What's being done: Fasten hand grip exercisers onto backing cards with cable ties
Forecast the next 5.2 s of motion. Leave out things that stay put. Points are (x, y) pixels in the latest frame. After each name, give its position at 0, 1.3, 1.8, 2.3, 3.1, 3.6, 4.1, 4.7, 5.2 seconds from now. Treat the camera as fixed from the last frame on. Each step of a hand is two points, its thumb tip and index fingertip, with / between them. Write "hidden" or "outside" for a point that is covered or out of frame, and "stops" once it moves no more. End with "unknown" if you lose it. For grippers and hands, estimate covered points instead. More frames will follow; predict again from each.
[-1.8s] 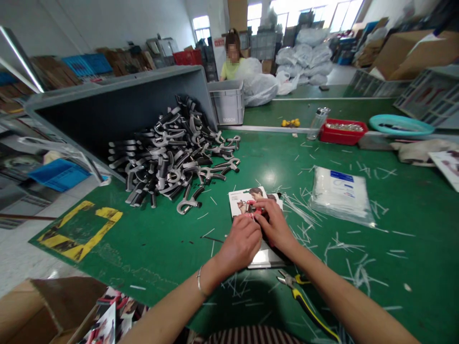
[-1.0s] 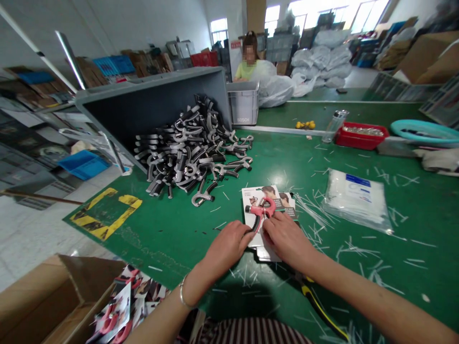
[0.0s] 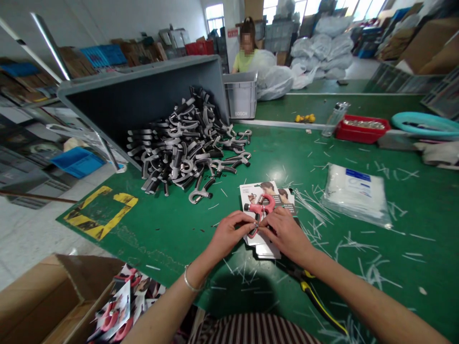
pink hand grip exerciser: (261, 210) (262, 208) (250, 211) (260, 210) (267, 205) (266, 206) (271, 208) (270, 215) (232, 214)
printed backing card: (259, 214) (260, 212) (252, 213) (260, 211) (264, 202) (264, 204) (269, 208) (270, 220) (233, 214)
yellow-handled cutting pliers: (304, 283) (304, 283) (304, 283) (305, 280) (290, 228) (284, 227) (283, 227) (275, 225) (294, 304)
white cable tie: (257, 225) (256, 227) (238, 218) (252, 216) (261, 217) (260, 217) hidden hidden hidden
left hand: (253, 225)/(256, 225) (261, 236)/(257, 225) (236, 215)/(235, 213) (257, 217)/(253, 208) (259, 213)/(254, 197) (257, 212)/(255, 199) (258, 209)/(257, 200) (264, 215)/(264, 205) (228, 212)/(228, 203)
right hand: (259, 228)/(260, 230) (262, 228)/(262, 229) (300, 260)/(296, 238) (325, 300)/(311, 268) (305, 240)/(286, 234) (290, 234)/(284, 239) (302, 233)/(276, 217) (295, 223)/(271, 207) (313, 301)/(284, 276)

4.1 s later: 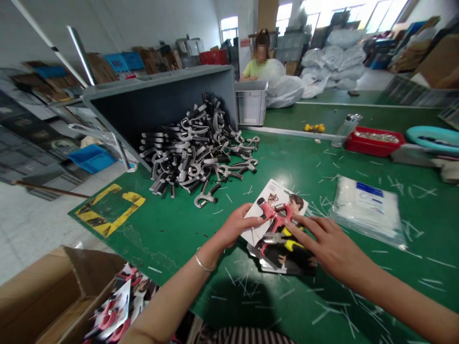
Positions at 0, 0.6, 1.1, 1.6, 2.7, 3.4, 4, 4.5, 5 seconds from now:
pink hand grip exerciser: (277, 219) (276, 226) (236, 222) (175, 209) (164, 224) stops
printed backing card: (275, 219) (275, 231) (236, 222) (176, 222) (168, 225) stops
printed backing card: (290, 241) (290, 241) (290, 241) (290, 241) (252, 229) (247, 226) (256, 229) (257, 230) (255, 224)
yellow-handled cutting pliers: (289, 240) (281, 238) (297, 326) (323, 318) stops
white cable tie: hidden hidden hidden (329, 218) (282, 195) (256, 221) (254, 222) stops
left hand: (265, 220)/(264, 210) (271, 226)/(271, 216) (234, 220)/(233, 211) (189, 208)/(184, 200) (241, 219)/(241, 215) (246, 227)/(243, 227) (246, 244)/(249, 235) (248, 234)/(247, 234) unknown
right hand: (309, 248)/(283, 229) (302, 237)/(277, 219) (320, 325)/(289, 294) (334, 220)/(332, 221) (278, 201)/(275, 199) (259, 222)/(253, 221) (257, 222)/(254, 223) (260, 221)/(254, 221) (253, 225)/(252, 225)

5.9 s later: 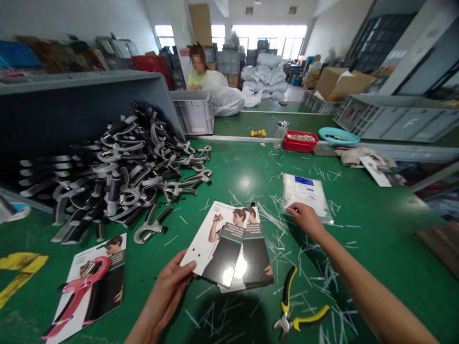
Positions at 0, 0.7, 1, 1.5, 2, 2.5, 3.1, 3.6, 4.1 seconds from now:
gray hand grip exerciser: (151, 226) (151, 226) (151, 226) (151, 226) (151, 226) (151, 226) (151, 226) (149, 223) (176, 221)
printed backing card: (217, 244) (225, 250) (215, 254) (216, 253) (218, 253) (219, 255) (220, 256) (234, 246) (232, 250)
white cable tie: (284, 208) (245, 198) (216, 213) (209, 225) (203, 235) (203, 238) (199, 230) hidden hidden
left hand: (198, 258)/(199, 246) (196, 244)/(200, 236) (189, 234)/(199, 233) (202, 244)/(199, 233) (198, 262)/(202, 257) (202, 249)/(202, 240) (195, 238)/(195, 231) (168, 245)/(170, 233) (158, 244)/(161, 245)
right hand: (287, 210)/(288, 213) (241, 208)/(242, 210) (210, 218)/(212, 219) (206, 228)/(206, 229) (206, 232)/(205, 233) (209, 233)/(202, 238) (205, 236)/(205, 239) (243, 227)/(237, 222) (253, 222)/(245, 218)

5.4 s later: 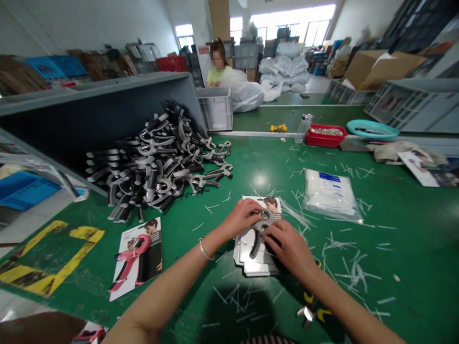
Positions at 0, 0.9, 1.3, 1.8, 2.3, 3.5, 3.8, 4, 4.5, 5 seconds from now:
printed backing card: (261, 236) (264, 228) (263, 228) (263, 227) (262, 226) (254, 233) stops
left hand: (261, 215)/(266, 214) (264, 217)/(266, 217) (264, 221)/(267, 221) (263, 219)/(265, 219) (267, 225)/(266, 228) (250, 245)/(254, 242) (248, 245)/(249, 243) (249, 246)/(249, 244) stops
right hand: (267, 236)/(263, 236) (266, 226)/(265, 231) (265, 225)/(264, 229) (264, 227)/(264, 233) (267, 222)/(262, 213) (259, 247)/(256, 249) (257, 244)/(257, 242) (258, 246)/(260, 249) (256, 245)/(258, 249) (254, 246)/(255, 248)

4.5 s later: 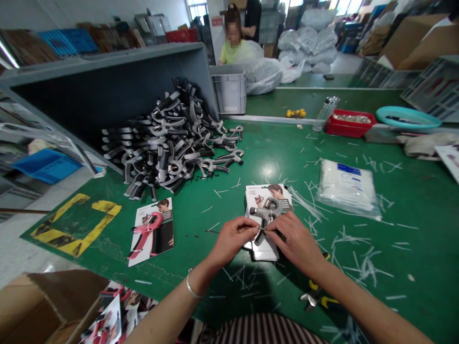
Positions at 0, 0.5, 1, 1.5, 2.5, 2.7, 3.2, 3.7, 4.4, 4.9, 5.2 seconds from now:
gray hand grip exerciser: (266, 214) (266, 214) (269, 208) (264, 206) (265, 213) (267, 209) (270, 213) (267, 217) (271, 213) (274, 226) (184, 213)
printed backing card: (266, 218) (266, 218) (271, 215) (267, 215) (266, 215) (265, 208) (269, 205) (264, 216) (270, 219) (272, 237) (188, 216)
yellow-handled cutting pliers: (317, 295) (317, 295) (317, 295) (317, 295) (328, 265) (309, 238) (300, 237) (290, 231) (281, 226) (274, 257) (286, 217)
left hand: (259, 230)/(259, 228) (257, 229)/(258, 231) (264, 220)/(262, 224) (260, 228)/(256, 214) (263, 224)/(257, 211) (265, 223)/(257, 206) (266, 227)/(260, 204) (260, 225)/(256, 208) (259, 211)/(260, 207) (265, 223)/(266, 216) (187, 216)/(187, 210)
right hand: (267, 231)/(268, 234) (265, 232)/(265, 233) (268, 224)/(268, 226) (264, 222)/(262, 224) (344, 281)/(326, 280) (329, 261)/(305, 250) (323, 255)/(301, 254) (305, 248)/(296, 238) (299, 225)/(277, 209) (292, 256)/(267, 239) (292, 230)/(284, 212)

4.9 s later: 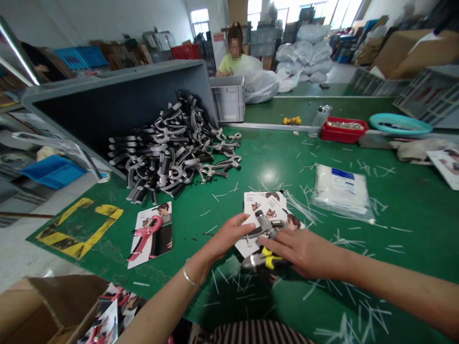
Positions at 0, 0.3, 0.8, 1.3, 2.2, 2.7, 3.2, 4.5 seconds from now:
gray hand grip exerciser: (269, 228) (183, 216) (139, 238) stops
printed backing card: (267, 239) (186, 219) (143, 239) stops
printed backing card: hidden (268, 226) (268, 226) (268, 226) (268, 226) (268, 226) (268, 226) (234, 225)
yellow-handled cutting pliers: (268, 258) (280, 220) (260, 207) stops
white cable tie: hidden hidden hidden hidden hidden hidden (309, 205) (256, 202)
white cable tie clippings: (330, 296) (330, 296) (330, 296) (330, 296) outside hidden hidden hidden
left hand: (258, 224)/(260, 218) (185, 218)/(186, 213) (219, 214)/(214, 197) (226, 265)/(230, 237) (358, 273)/(340, 243) unknown
right hand: (284, 256)/(259, 240) (285, 231)/(277, 214) (265, 219)/(264, 197) (327, 235)/(319, 223) (380, 258)/(368, 242) unknown

